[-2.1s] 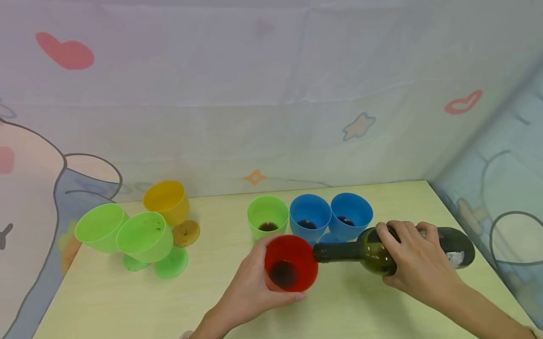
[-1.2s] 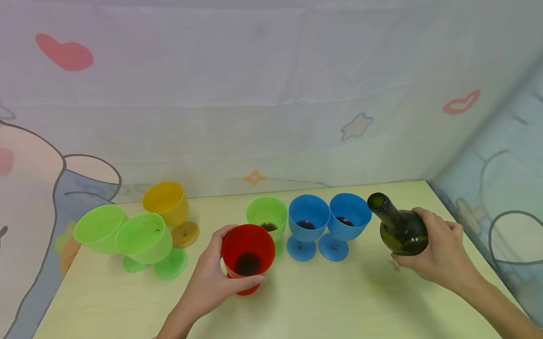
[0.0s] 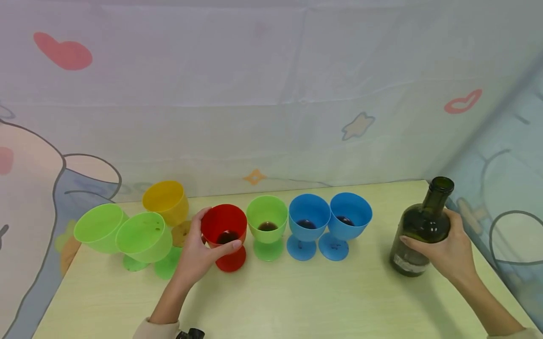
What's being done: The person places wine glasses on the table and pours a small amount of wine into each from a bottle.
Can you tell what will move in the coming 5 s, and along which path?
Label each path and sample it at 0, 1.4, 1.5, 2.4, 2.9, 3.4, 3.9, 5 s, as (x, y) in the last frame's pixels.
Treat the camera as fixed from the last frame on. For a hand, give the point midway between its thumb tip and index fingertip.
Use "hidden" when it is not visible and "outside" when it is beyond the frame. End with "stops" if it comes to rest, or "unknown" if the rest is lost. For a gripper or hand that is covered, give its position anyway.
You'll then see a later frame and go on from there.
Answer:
dark green wine bottle: (422, 232) (437, 236) stops
left hand: (225, 220) (224, 211) (224, 212) (222, 210) (211, 218) (188, 227) (146, 229) (147, 226)
right hand: (412, 218) (432, 226) stops

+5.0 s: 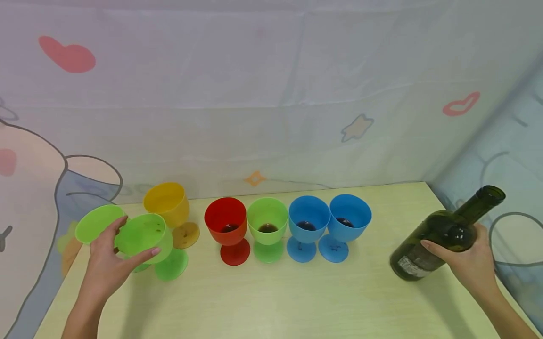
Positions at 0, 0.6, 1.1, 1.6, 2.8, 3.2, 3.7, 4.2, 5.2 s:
dark green wine bottle: (439, 238) (438, 238) (439, 238) (438, 238) (435, 237) (431, 236) (421, 238) (410, 241) (390, 256)
green plastic goblet: (149, 245) (151, 246) (152, 247) (152, 246) (168, 254) (185, 261) (210, 264) (233, 263) (284, 261)
left hand: (148, 227) (149, 230) (147, 231) (147, 232) (168, 236) (189, 245) (212, 250) (236, 250) (283, 253)
right hand: (434, 227) (433, 227) (434, 227) (434, 227) (428, 226) (425, 226) (409, 229) (393, 237) (368, 252)

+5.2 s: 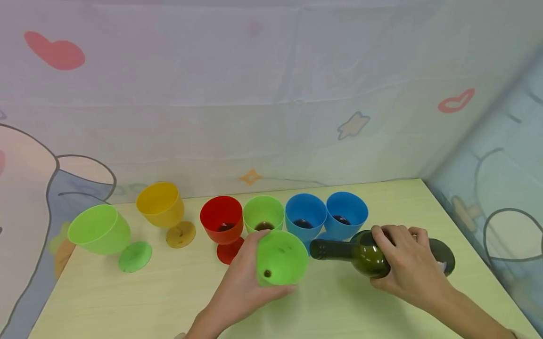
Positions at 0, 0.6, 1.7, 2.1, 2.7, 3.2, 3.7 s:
dark green wine bottle: (386, 253) (398, 249) (412, 237) (414, 235) stops
green plastic goblet: (281, 260) (285, 264) (290, 265) stops
left hand: (279, 252) (284, 255) (288, 257) stops
right hand: (365, 249) (367, 247) (370, 237) stops

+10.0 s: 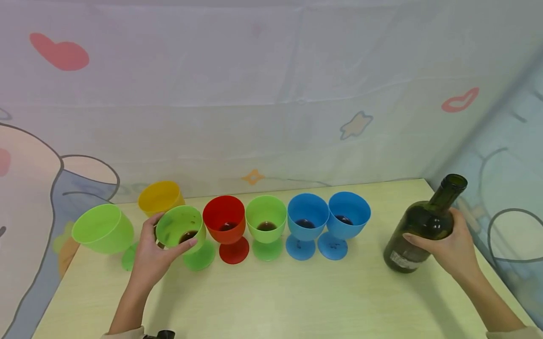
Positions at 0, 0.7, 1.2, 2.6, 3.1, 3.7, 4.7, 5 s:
left hand: (183, 222) (183, 220) (183, 220) (154, 214) (148, 203) (154, 197) stops
right hand: (415, 216) (422, 220) stops

